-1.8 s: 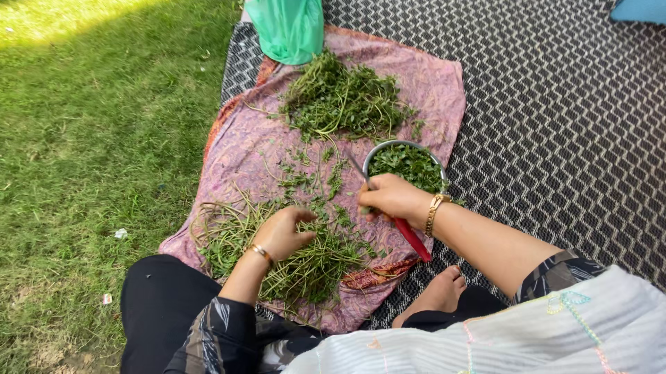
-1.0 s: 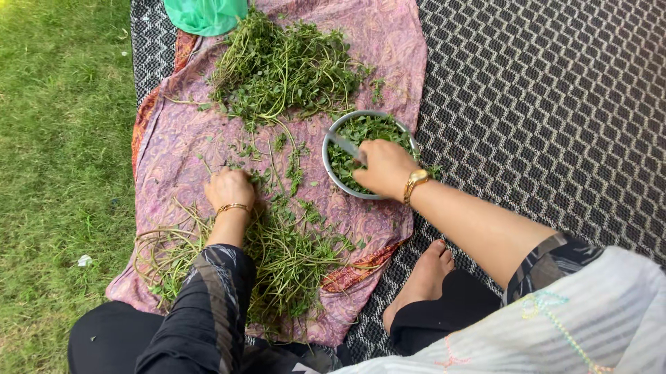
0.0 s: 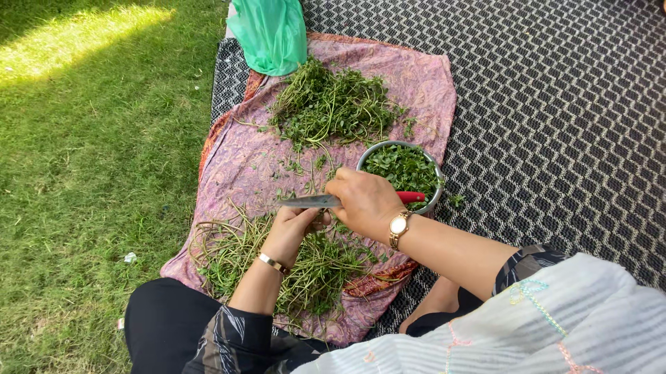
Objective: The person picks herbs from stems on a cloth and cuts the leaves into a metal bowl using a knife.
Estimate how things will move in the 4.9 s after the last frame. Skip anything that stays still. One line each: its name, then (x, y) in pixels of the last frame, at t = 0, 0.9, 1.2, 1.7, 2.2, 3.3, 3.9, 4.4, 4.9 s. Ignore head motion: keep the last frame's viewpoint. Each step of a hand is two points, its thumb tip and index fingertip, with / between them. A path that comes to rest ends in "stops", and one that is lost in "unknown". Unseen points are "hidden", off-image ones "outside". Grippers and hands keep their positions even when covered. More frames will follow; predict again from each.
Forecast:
red-handled knife: (352, 199) (376, 181) (354, 203) (360, 199) (354, 201) (352, 208) (354, 235) (418, 202) (408, 168)
thin herb sprig: (321, 215) (318, 210) (315, 210) (319, 212) (320, 214) (323, 217) (328, 241) (315, 253) hidden
left hand: (316, 206)/(325, 203) (308, 216)/(314, 217) (310, 217)/(318, 220) (310, 216)/(315, 217) (313, 216)/(315, 217) (315, 217)/(326, 230) (320, 245)/(318, 263) (311, 259)/(317, 254) (279, 217)/(278, 216)
right hand: (334, 204)/(335, 198) (350, 173)/(356, 176) (321, 207)/(321, 198) (338, 199)/(332, 201) (327, 209)/(329, 209) (329, 211)/(326, 213) (333, 247)/(334, 244) (397, 205)/(399, 206) (393, 173)/(402, 165)

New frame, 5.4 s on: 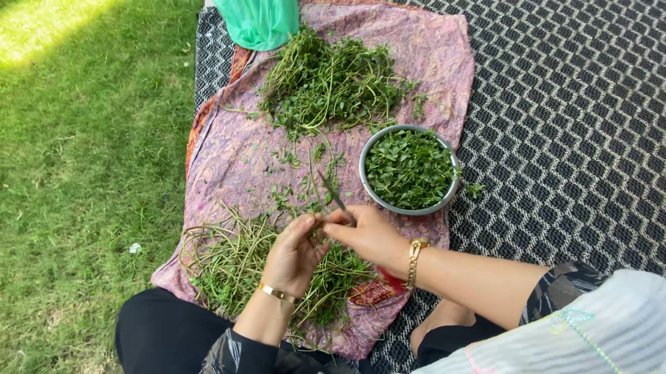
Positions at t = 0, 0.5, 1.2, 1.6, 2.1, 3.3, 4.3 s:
red-handled knife: (359, 231) (372, 258) (394, 217) (380, 231) (380, 244) (364, 231) (395, 192)
thin herb sprig: (318, 221) (346, 252) (288, 236) hidden hidden hidden hidden
thin herb sprig: hidden hidden hidden hidden (282, 196) (332, 234) (282, 232)
left hand: (309, 221)/(315, 220) (338, 252)/(342, 253) (288, 236)/(291, 235) (296, 243)/(297, 244) (284, 195)/(273, 195) (324, 232)/(330, 239) (280, 239)/(284, 235)
right hand: (329, 230)/(330, 227) (348, 255)/(353, 263) (367, 205)/(370, 197) (351, 229)/(351, 220) (352, 240)/(351, 232) (339, 236)/(341, 225) (372, 194)/(382, 193)

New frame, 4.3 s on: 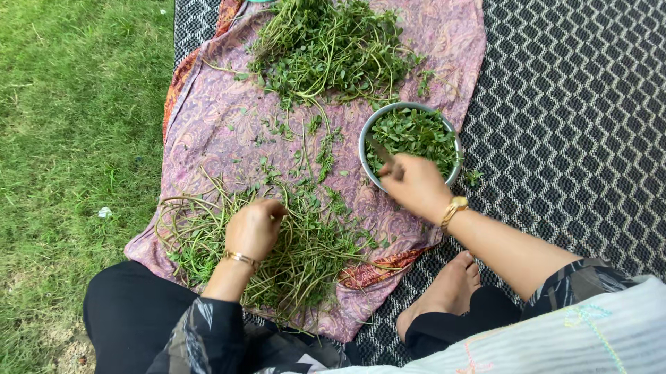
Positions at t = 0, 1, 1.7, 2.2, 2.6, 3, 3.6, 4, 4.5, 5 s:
red-handled knife: (406, 179) (356, 221) (373, 209) (367, 216) (425, 154) (380, 204) (387, 200) (401, 184) (370, 215) (427, 162)
thin herb sprig: hidden (323, 218) (339, 223) (336, 225) (336, 211) (340, 202) (354, 211) (351, 224) (346, 223) (326, 211)
left hand: (281, 218)/(285, 215) (312, 219)/(316, 217) (332, 228)/(335, 230) (328, 231)/(329, 228) (330, 215)/(334, 214) (330, 200)/(332, 199) (350, 221)/(353, 218) (340, 221)/(349, 225) (342, 225)/(345, 230) (322, 212)/(322, 212)
right hand: (382, 179)/(392, 179) (327, 227)/(336, 220) (344, 208)/(346, 204) (351, 221)/(351, 216) (402, 156)/(403, 154) (350, 209)/(353, 207) (358, 201)/(359, 201) (375, 186)/(377, 187) (353, 219)/(360, 217) (403, 156)/(409, 157)

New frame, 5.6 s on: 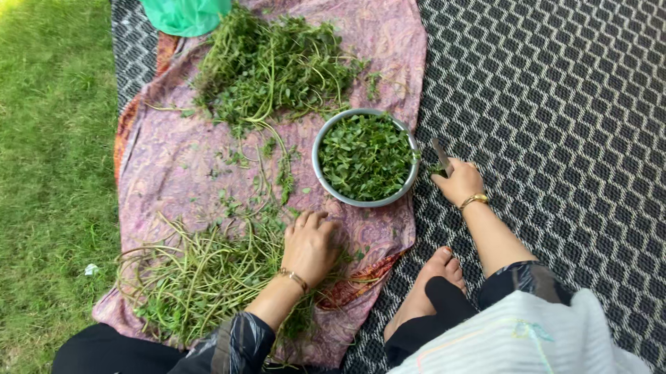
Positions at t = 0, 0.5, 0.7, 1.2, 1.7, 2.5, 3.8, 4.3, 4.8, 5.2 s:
red-handled knife: (452, 175) (469, 157) (430, 161) (383, 160) (350, 174) (326, 222) (332, 213) (342, 222) (279, 143) (207, 198)
pile of stripped stems: (224, 283) (235, 268) (230, 272) (260, 269) stops
handful of leafy herbs: hidden hidden hidden hidden hidden (248, 64) (244, 162) stops
small leafy herb tip: (435, 169) (440, 128) hidden hidden hidden hidden hidden hidden hidden hidden
leafy herb sprig: hidden hidden hidden hidden hidden hidden hidden hidden (138, 123) (131, 191)
left hand: (332, 244)/(333, 222) (359, 292)/(353, 234) (361, 297)/(353, 258) (354, 275)/(357, 267) (364, 279)/(352, 269) (249, 92)/(215, 66) (261, 184)/(263, 185) (260, 157)/(265, 156) (154, 152)/(147, 146) (183, 209)/(175, 203)
right hand: (434, 176)/(446, 169) (446, 142)/(451, 139) (402, 144)/(404, 137) (353, 159)/(353, 150) (322, 181)/(325, 173) (319, 231)/(310, 226) (322, 225)/(316, 216) (327, 237)/(325, 227) (243, 170)/(250, 160) (141, 233)/(157, 198)

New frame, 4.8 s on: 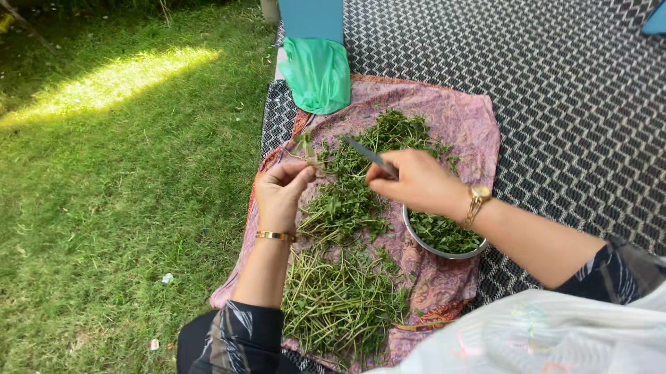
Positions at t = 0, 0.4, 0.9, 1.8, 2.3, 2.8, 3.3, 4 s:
red-handled knife: (401, 177) (374, 189) (383, 205) (376, 208) (382, 215) (365, 202) (431, 186) (395, 202)
leafy herb sprig: (307, 152) (317, 182) (351, 229) (344, 229) (323, 221) (338, 228) (333, 254) hidden
left hand: (308, 171)/(305, 166) (326, 206)/(323, 201) (348, 241)/(344, 233) (333, 235)/(337, 230) (313, 231)/(321, 230) (328, 231)/(334, 229) (333, 265)/(335, 261) (329, 224)/(329, 222)
right hand: (375, 188)/(376, 185) (334, 199)/(339, 186) (348, 217)/(348, 208) (360, 220)/(359, 212) (335, 222)/(330, 212) (350, 210)/(355, 203) (426, 198)/(426, 193) (385, 206)/(386, 203)

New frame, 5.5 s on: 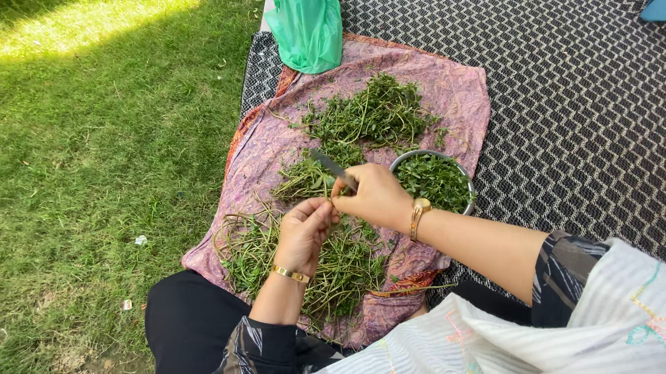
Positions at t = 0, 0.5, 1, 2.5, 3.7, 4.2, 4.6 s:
red-handled knife: (360, 189) (385, 195) (377, 186) (375, 189) (376, 198) (418, 173) (460, 173)
broad-leaved herb sprig: (331, 194) (330, 190) (332, 196) (340, 209) (348, 211) (366, 208) (352, 204)
left hand: (327, 204)/(331, 201) (324, 211)/(326, 209) (320, 210)/(325, 199) (330, 217)/(330, 214) (339, 215)/(339, 214) (358, 198)/(366, 201) (342, 199)/(351, 201)
right hand: (338, 206)/(343, 199) (362, 167)/(362, 169) (351, 191)/(350, 190) (357, 201)/(358, 197) (359, 216)/(363, 213) (393, 171)/(396, 172) (439, 172)/(440, 175)

